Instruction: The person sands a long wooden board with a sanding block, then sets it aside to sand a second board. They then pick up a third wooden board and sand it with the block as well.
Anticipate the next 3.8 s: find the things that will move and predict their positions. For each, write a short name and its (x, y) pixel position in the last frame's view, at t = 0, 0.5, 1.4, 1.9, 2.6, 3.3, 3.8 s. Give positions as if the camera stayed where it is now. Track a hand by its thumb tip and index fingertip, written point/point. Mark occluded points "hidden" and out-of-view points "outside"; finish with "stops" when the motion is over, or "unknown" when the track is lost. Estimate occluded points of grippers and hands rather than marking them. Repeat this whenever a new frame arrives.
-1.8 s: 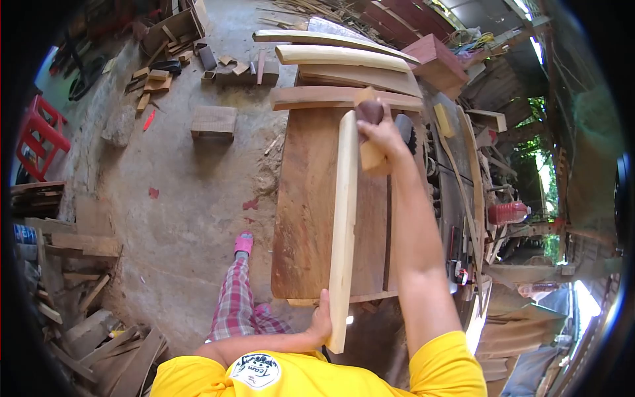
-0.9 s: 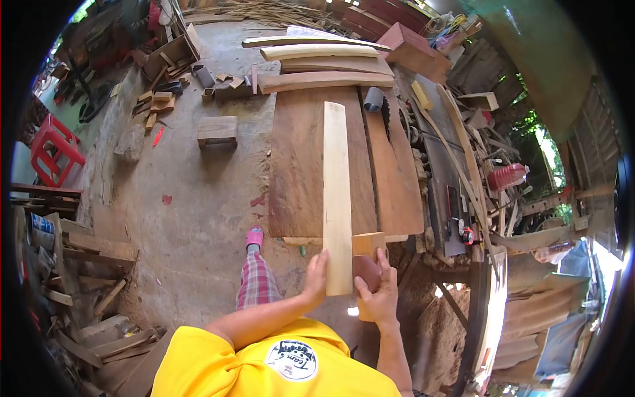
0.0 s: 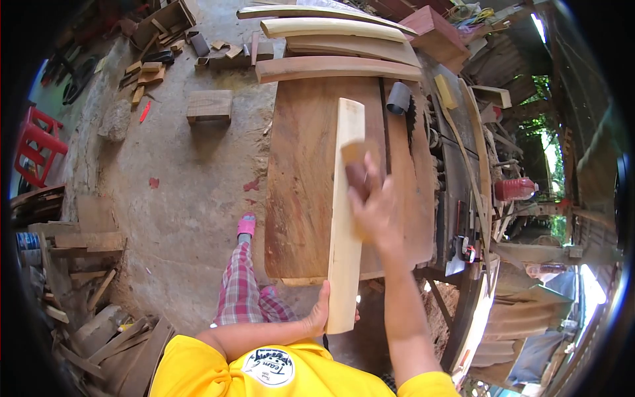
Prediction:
pale long wooden board: (345, 213) (345, 216) (355, 223) (356, 213) (358, 203) (362, 207) (353, 228)
wooden sanding block with sandpaper: (358, 189) (348, 166) (373, 305) (379, 159) (349, 317) (387, 98) (382, 277)
left hand: (322, 279)/(356, 294) (324, 279)/(358, 291) (335, 290)/(342, 290) (330, 283)/(341, 296) (330, 278)/(348, 286) (333, 280)/(348, 288) (340, 286)/(357, 289)
right hand: (352, 191)/(369, 156) (343, 176)/(355, 139) (363, 309)/(391, 276) (370, 162)/(390, 125) (341, 321)/(358, 298) (371, 95)/(388, 71) (369, 279)/(399, 243)

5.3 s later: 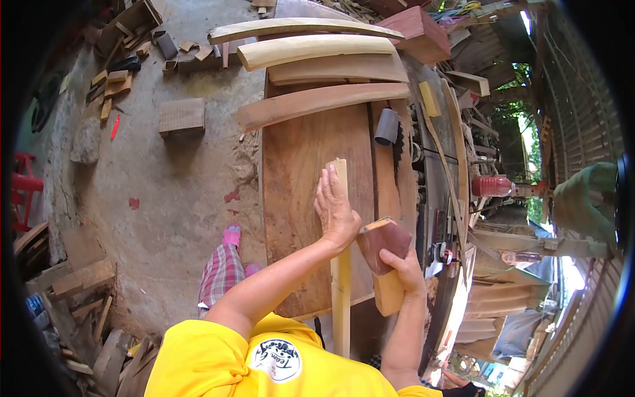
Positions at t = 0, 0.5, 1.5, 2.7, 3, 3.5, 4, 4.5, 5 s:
wooden sanding block with sandpaper: (384, 263) (380, 239) (369, 168) (372, 241) (369, 232) (368, 235) (387, 230) (361, 191) (362, 189)
left hand: (345, 210)/(330, 168) (344, 207)/(327, 167) (346, 208)/(325, 168) (351, 187)/(332, 157) (347, 166)/(336, 161) (348, 160)/(343, 164) (353, 231)/(334, 189) stops
right hand: (380, 252)/(389, 223) (369, 235)/(384, 215) (349, 166)/(349, 139) (361, 240)/(394, 212) (359, 228)/(394, 217) (354, 233)/(393, 220) (374, 220)/(396, 205) (347, 189)/(377, 149) (351, 183)/(380, 144)

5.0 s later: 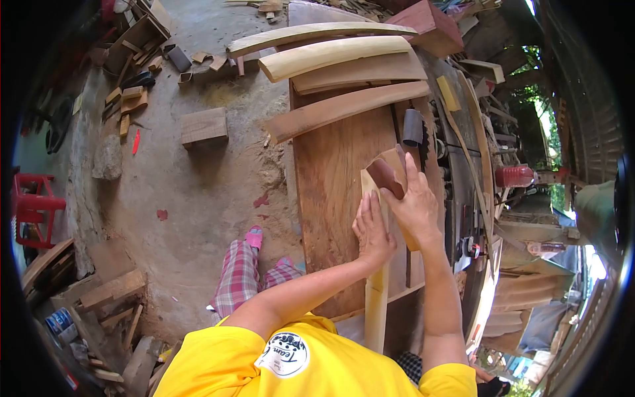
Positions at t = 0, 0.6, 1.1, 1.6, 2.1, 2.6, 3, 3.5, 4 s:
pale long wooden board: (378, 270) (378, 278) (374, 291) (367, 260) (368, 270) (364, 242) (366, 270) (367, 266) (367, 257)
wooden sanding block with sandpaper: (395, 193) (422, 263) (412, 284) (411, 286) (403, 301) (375, 151) (376, 217) (374, 214) (371, 166)
left hand: (385, 235)/(371, 193) (387, 232)/(373, 196) (380, 290)/(368, 266) (368, 248)/(350, 230) (375, 322)/(384, 309) (374, 316)/(380, 310) (379, 335)/(381, 330) (385, 331)/(382, 326) (385, 328)/(381, 326)
right hand: (384, 188)/(409, 148) (411, 256)/(435, 231) (406, 279)/(437, 266) (405, 280)/(437, 266) (397, 293)/(429, 274) (364, 146)/(381, 115) (361, 215)/(377, 182) (363, 209)/(379, 178) (362, 160)/(377, 128)

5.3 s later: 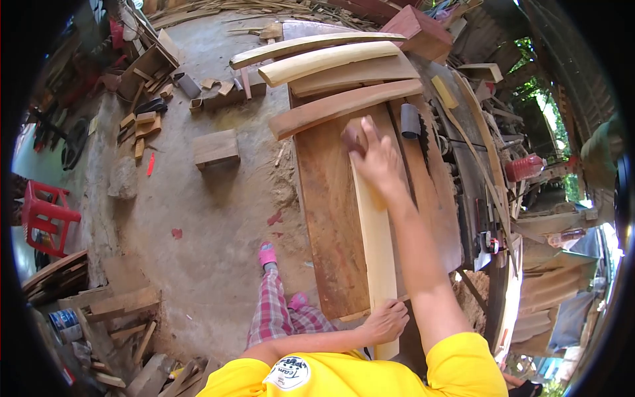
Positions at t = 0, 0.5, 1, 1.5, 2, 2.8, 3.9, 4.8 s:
pale long wooden board: (377, 248) (375, 258) (376, 260) (378, 253) (380, 247) (377, 244) (378, 262) (376, 254)
wooden sanding block with sandpaper: (363, 159) (372, 226) (379, 236) (373, 164) (370, 169) (366, 151) (371, 210) (375, 204)
left hand: (402, 327)/(401, 320) (405, 325)/(404, 317) (406, 326)/(405, 318) (402, 326)/(400, 321) (402, 325)/(398, 322) (404, 326)/(402, 322) (397, 306)/(401, 299) (396, 305)/(399, 296)
right hand: (357, 161)/(364, 125) (365, 225)/(374, 187) (370, 234)/(384, 199) (363, 162)/(378, 127) (361, 167)/(374, 129) (356, 151)/(371, 114) (365, 211)/(374, 173) (370, 201)/(382, 164)

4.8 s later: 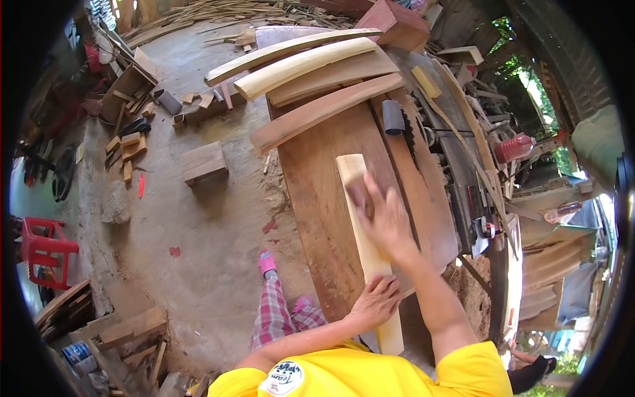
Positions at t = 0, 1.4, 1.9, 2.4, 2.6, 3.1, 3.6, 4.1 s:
wooden sanding block with sandpaper: (365, 208) (372, 192) (367, 197) (364, 198) (356, 162) (356, 173) (368, 191) (371, 210)
right hand: (360, 206)/(367, 168) (364, 190)/(368, 153) (362, 201)/(362, 164) (362, 201)/(356, 168) (348, 166)/(349, 132) (343, 174)/(351, 142) (355, 185)/(362, 148) (359, 197)/(365, 159)

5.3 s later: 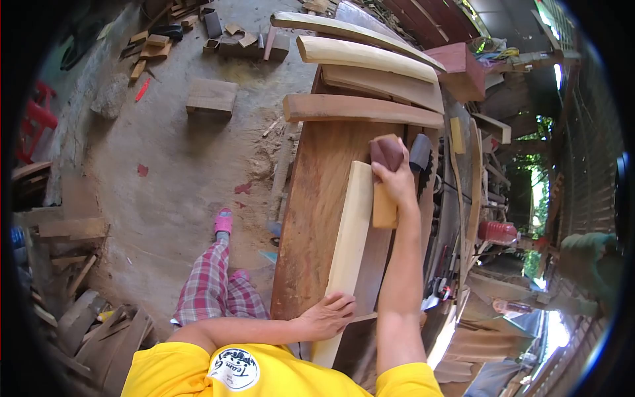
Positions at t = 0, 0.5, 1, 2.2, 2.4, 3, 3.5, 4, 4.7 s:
pale long wooden board: (347, 260) (346, 275) (342, 278) (349, 271) (347, 276) (345, 280) (354, 269) (357, 256) (391, 88)
wooden sanding block with sandpaper: (386, 179) (375, 303) (372, 272) (388, 183) (384, 246) (389, 283) (394, 256) stops
pale rounded wooden board: (369, 57) (369, 57) (369, 57) (369, 57) (369, 57) (369, 57) (369, 57) (376, 61) (382, 67)
left hand: (344, 326)/(349, 317) (338, 312)/(348, 307) (362, 222)/(364, 196) (357, 219)/(364, 195) (357, 218)/(365, 194) (363, 248)/(368, 214) (316, 129)/(324, 97) (319, 77)/(331, 49) (328, 64)/(347, 32)
right hand: (375, 170)/(401, 145) (365, 299)/(382, 274) (369, 255)/(395, 237) (379, 169)/(407, 152) (378, 231)/(409, 211) (385, 271)/(418, 262) (338, 290)/(377, 280) (326, 290)/(358, 279) (391, 77)/(411, 91)

